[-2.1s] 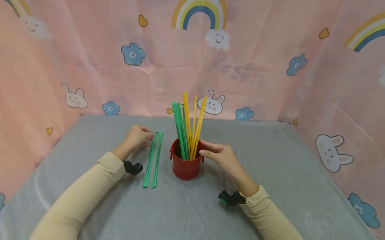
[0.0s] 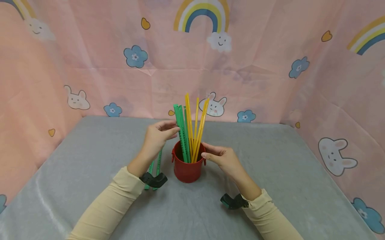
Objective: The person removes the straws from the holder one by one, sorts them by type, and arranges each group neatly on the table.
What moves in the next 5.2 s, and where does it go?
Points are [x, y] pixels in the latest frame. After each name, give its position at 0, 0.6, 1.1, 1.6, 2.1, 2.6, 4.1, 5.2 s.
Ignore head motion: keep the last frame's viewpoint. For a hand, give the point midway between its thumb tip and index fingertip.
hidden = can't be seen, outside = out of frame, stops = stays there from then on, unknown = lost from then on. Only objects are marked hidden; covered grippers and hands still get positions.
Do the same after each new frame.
green wrapped straw: [182, 136] [182, 136] [181, 136] [181, 136] [179, 133] [178, 130] [166, 118] [148, 120]
left hand: [185, 125] [186, 125] [186, 124] [185, 123] [183, 121] [181, 117] [167, 100] [152, 101]

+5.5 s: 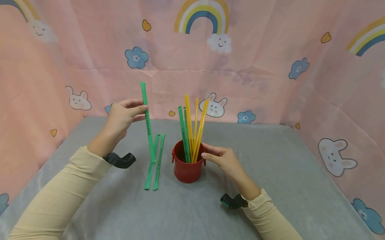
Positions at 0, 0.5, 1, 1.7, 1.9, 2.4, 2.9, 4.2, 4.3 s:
green wrapped straw: [149, 124] [146, 131] [141, 139] [145, 155] [145, 157] [146, 159] [145, 161] stops
left hand: [153, 104] [152, 110] [150, 120] [156, 137] [156, 138] [157, 141] [157, 142] [152, 120] [153, 120]

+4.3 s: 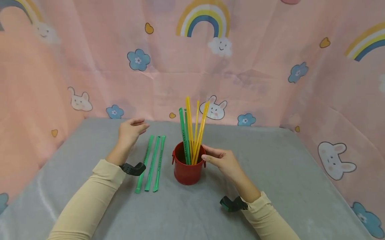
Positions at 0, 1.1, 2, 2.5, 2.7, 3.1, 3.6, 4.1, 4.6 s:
green wrapped straw: [184, 139] [184, 139] [184, 139] [185, 139] [185, 139] [185, 138] [182, 135] [178, 129] [176, 123]
left hand: [153, 121] [175, 120] [184, 123] [188, 124] [189, 125] [189, 127] [186, 122] [181, 113] [178, 105]

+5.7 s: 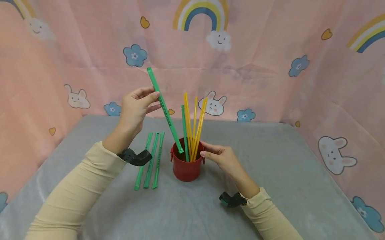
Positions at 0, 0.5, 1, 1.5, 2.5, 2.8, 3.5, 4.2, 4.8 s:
green wrapped straw: [166, 112] [157, 113] [152, 119] [144, 128] [142, 142] [140, 144] [136, 152] [136, 157] [135, 159]
left hand: [165, 91] [157, 91] [154, 95] [151, 107] [154, 122] [153, 124] [149, 133] [148, 140] [148, 141]

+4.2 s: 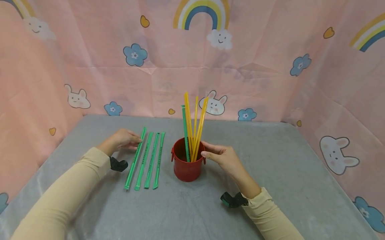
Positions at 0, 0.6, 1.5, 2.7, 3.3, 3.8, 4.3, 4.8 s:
green wrapped straw: [136, 157] [135, 158] [136, 159] [141, 145] stops
left hand: [148, 140] [148, 141] [149, 141] [149, 131] [164, 124] [179, 123] [187, 126] [190, 127]

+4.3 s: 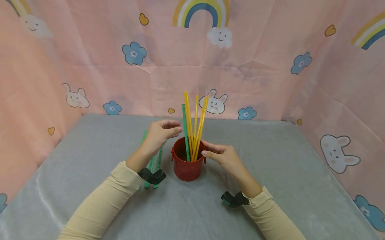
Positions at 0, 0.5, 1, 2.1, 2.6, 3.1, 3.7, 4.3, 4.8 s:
green wrapped straw: [186, 135] [186, 135] [186, 136] [183, 131] [180, 121] [176, 111] [165, 104] [152, 112] [138, 122]
left hand: [188, 126] [191, 126] [192, 126] [188, 118] [185, 108] [179, 97] [168, 89] [156, 96] [146, 106]

